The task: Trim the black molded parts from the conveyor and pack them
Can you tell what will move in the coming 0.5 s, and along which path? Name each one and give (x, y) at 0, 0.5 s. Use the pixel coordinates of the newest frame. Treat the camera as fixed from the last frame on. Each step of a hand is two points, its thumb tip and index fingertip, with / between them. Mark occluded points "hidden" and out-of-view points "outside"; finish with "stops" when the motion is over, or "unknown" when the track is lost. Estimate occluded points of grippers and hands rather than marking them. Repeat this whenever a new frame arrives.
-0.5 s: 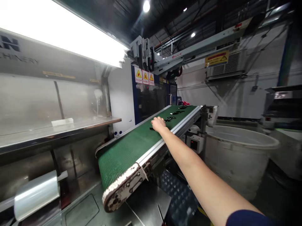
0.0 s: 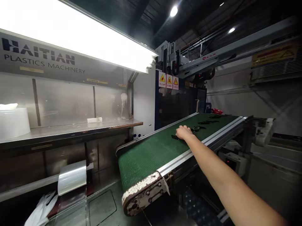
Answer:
black molded plastic part: (178, 136) outside
right hand: (174, 133)/(176, 131) outside

